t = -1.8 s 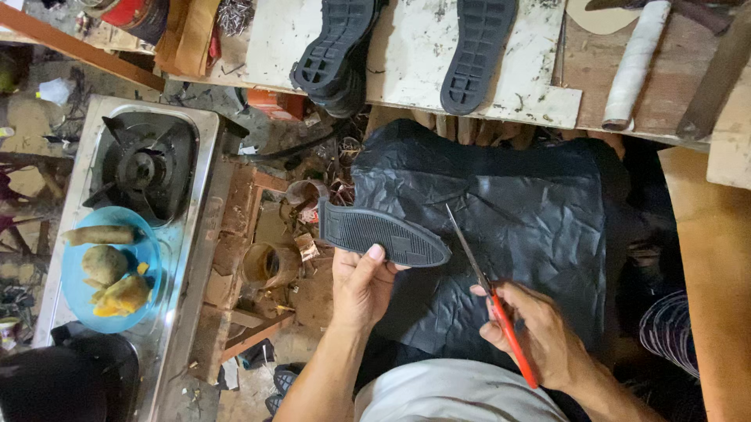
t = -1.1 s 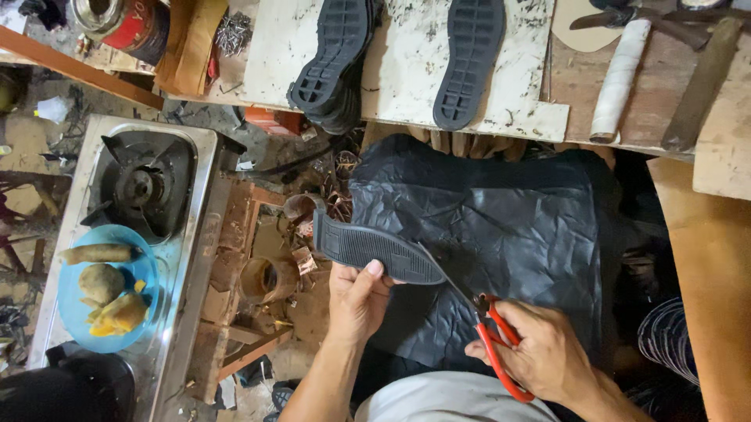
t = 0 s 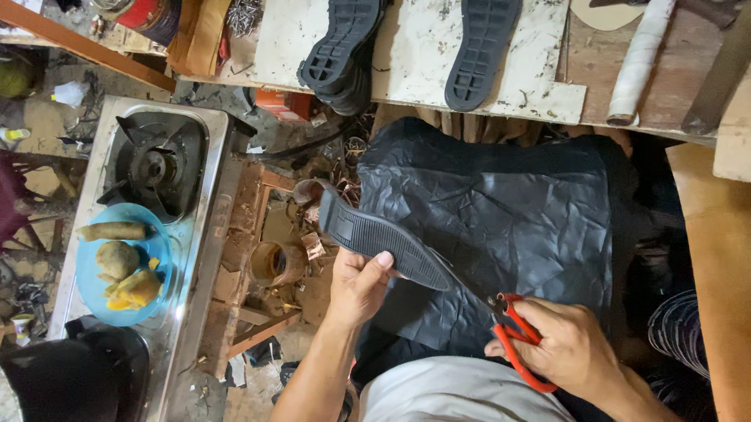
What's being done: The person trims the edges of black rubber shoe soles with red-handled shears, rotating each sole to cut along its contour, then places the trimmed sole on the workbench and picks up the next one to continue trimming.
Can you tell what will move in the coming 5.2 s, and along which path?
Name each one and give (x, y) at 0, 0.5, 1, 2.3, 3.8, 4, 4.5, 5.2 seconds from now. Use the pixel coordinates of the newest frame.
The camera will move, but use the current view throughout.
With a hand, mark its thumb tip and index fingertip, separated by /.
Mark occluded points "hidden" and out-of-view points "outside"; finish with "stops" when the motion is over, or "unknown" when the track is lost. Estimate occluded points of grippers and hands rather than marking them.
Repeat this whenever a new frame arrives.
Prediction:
red-handled shears: (496, 311) (497, 311) (489, 304) (496, 318) (466, 272) (470, 278) (513, 312) (522, 314)
black rubber shoe sole: (381, 241) (376, 238) (400, 249) (417, 256) (424, 256) (423, 262) (422, 281) (423, 290)
left hand: (386, 256)/(383, 231) (377, 250)/(371, 229) (405, 269)/(407, 241) (421, 265)/(413, 228) (417, 263)/(427, 243) (419, 270)/(425, 251) (417, 291)/(430, 261) (419, 306)/(434, 263)
right hand: (482, 350)/(504, 310) (490, 357)/(501, 328) (479, 344)/(497, 306) (481, 353)/(508, 322) (448, 317)/(481, 267) (453, 325)/(481, 284) (516, 364)/(540, 316) (533, 364)/(543, 318)

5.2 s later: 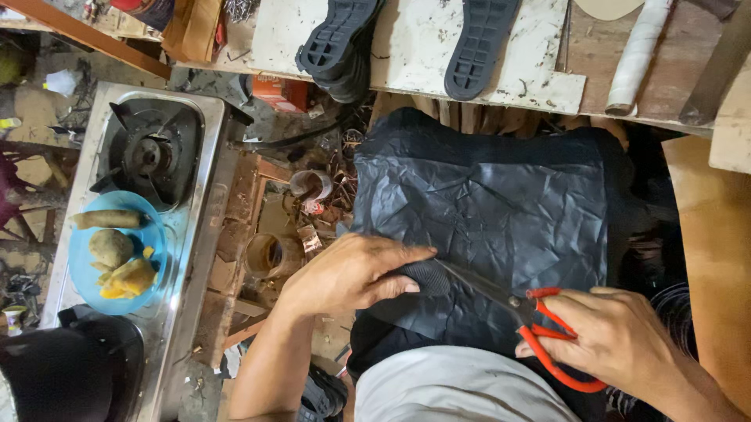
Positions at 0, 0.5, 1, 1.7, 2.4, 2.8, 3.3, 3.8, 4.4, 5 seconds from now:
red-handled shears: (518, 305) (507, 260) (490, 256) (517, 263) (499, 263) (493, 258) (499, 259) (500, 259) (535, 261) (485, 268)
black rubber shoe sole: (420, 279) (394, 265) (423, 271) (400, 303) outside (487, 2) (484, 24) stops
black rubber shoe sole: (341, 22) (341, 22) (341, 22) (341, 22) (341, 22) (341, 22) (341, 22) outside (410, 182) (391, 206)
left hand: (416, 295)/(432, 253) (348, 198)/(416, 177) (389, 227)/(448, 241) (415, 237)/(450, 272) (435, 81)/(385, 44) (486, 84)/(466, 77) (446, 49)/(422, 20) (287, 9)/outside (435, 220)/(439, 184) (411, 226)/(426, 223)
right hand: (528, 354)/(539, 309) (495, 300)/(524, 272) (479, 293)/(518, 264) (528, 302)/(551, 254) (499, 283)/(520, 270) (489, 286)/(512, 274) (496, 287)/(515, 263) (503, 286)/(518, 264) (520, 293)/(520, 277) (467, 300)/(494, 250)

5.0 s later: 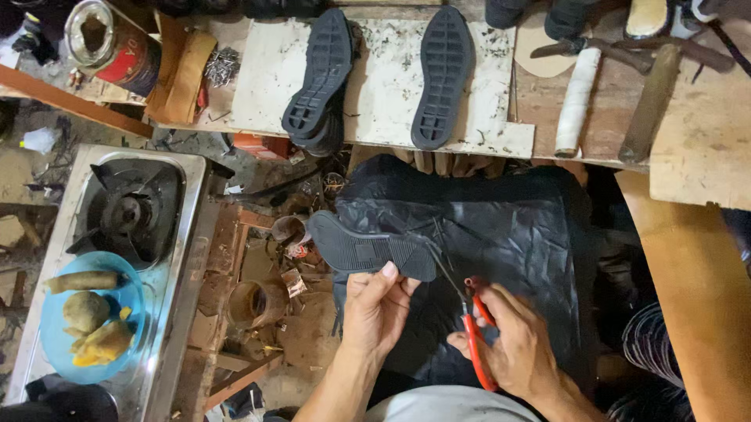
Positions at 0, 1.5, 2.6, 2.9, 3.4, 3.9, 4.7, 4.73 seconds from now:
red-handled shears: (466, 304) (488, 323) (486, 338) (489, 333) (494, 340) (500, 320) (468, 325) (467, 326)
black rubber shoe sole: (370, 251) (373, 256) (413, 266) (413, 265) (434, 271) (427, 269) (421, 282) (422, 281)
left hand: (391, 267)/(405, 264) (386, 283)/(383, 252) (418, 285)/(413, 254) (423, 285)/(420, 258) (440, 290)/(435, 260) (417, 270)/(416, 246) (421, 284)/(419, 258) (421, 284)/(419, 258)
right hand: (452, 338)/(473, 286) (480, 365)/(497, 325) (484, 370)/(487, 350) (487, 372)/(486, 343) (483, 362)/(486, 357) (484, 353)/(499, 352) (465, 357)/(471, 352) (464, 357)/(474, 353)

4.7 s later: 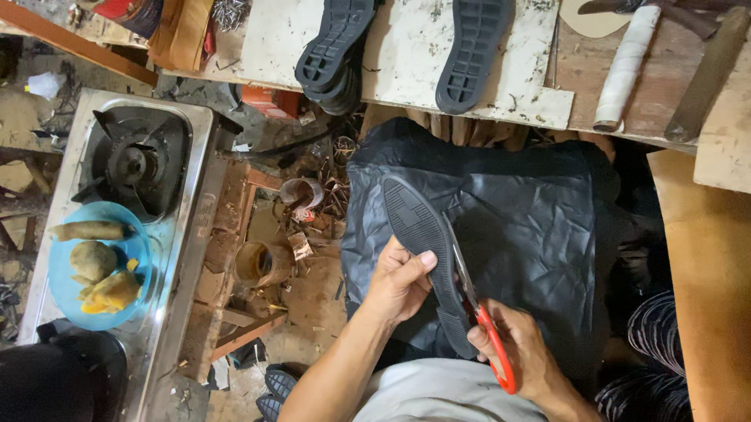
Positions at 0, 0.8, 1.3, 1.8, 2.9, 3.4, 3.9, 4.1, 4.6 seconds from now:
left hand: (431, 258)/(431, 231) (433, 255)/(430, 233) (426, 270)/(428, 241) (410, 257)/(412, 228) (417, 261)/(419, 236) stops
right hand: (468, 331)/(478, 329) (466, 328)/(479, 313) (455, 329)/(472, 310) (456, 318)/(479, 296) (453, 330)/(475, 295) (451, 332)/(477, 294) stops

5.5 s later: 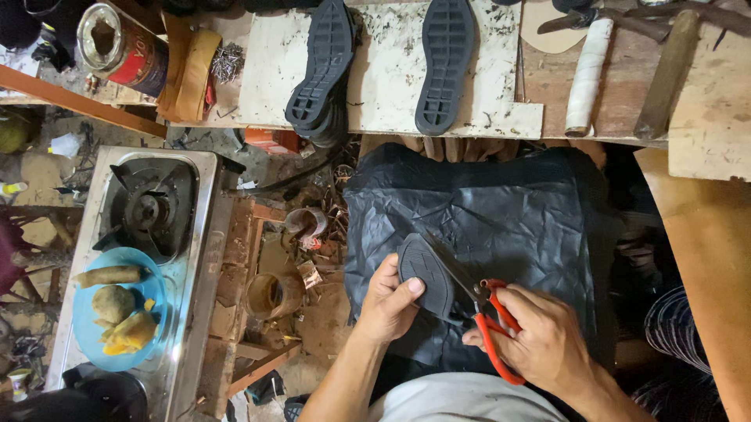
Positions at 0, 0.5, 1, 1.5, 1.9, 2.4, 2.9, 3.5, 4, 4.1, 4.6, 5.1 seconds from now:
red-handled shears: (479, 297) (488, 298) (508, 303) (514, 308) (513, 315) (507, 330) (499, 314) (488, 300) (492, 324) stops
black rubber shoe sole: (426, 277) (422, 275) (414, 275) (406, 283) (404, 300) (420, 319) (440, 325) (410, 276) (386, 259) (387, 260) (386, 262) (393, 266)
left hand: (417, 283)/(418, 257) (413, 282)/(415, 259) (402, 283)/(410, 261) (396, 291)/(409, 272) (394, 306)/(408, 288) (403, 321)/(411, 305) (427, 324)/(436, 309) (404, 287)/(404, 262) (387, 267)/(379, 242) (389, 268)/(382, 244) (388, 272)/(380, 247) (397, 279)/(393, 252)
right hand: (464, 335)/(492, 297) (475, 335)/(500, 293) (495, 343)/(518, 308) (513, 357)/(528, 311) (521, 368)/(528, 305) (520, 382)/(530, 330) (499, 362)/(522, 338) (468, 336)/(482, 311) (480, 366)/(497, 311) (480, 366)/(497, 313) (480, 369)/(498, 326) (478, 367)/(498, 324)

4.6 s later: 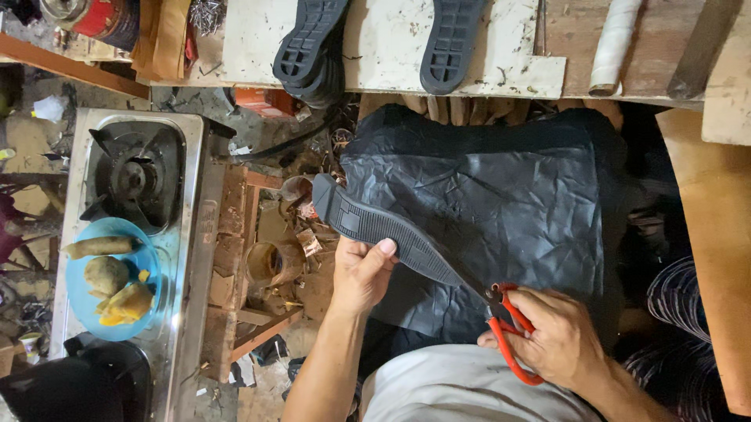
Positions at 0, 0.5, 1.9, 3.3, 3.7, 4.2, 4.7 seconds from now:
red-handled shears: (492, 302) (490, 298) (488, 297) (486, 282) (509, 293) (516, 279) (499, 247)
black rubber shoe sole: (386, 233) (394, 237) (404, 245) (426, 256) (417, 265) (399, 257) (406, 273)
left hand: (389, 243)/(380, 217) (398, 251)/(393, 223) (416, 258)/(411, 227) (416, 266)/(425, 232) (408, 278)/(423, 234) (409, 309)/(395, 205) (376, 216)/(438, 218)
right hand: (481, 340)/(501, 298) (480, 339)/(502, 296) (476, 335)/(500, 300) (475, 334)/(500, 283) (506, 343)/(530, 297) (507, 319)/(534, 281) (490, 285)/(526, 248)

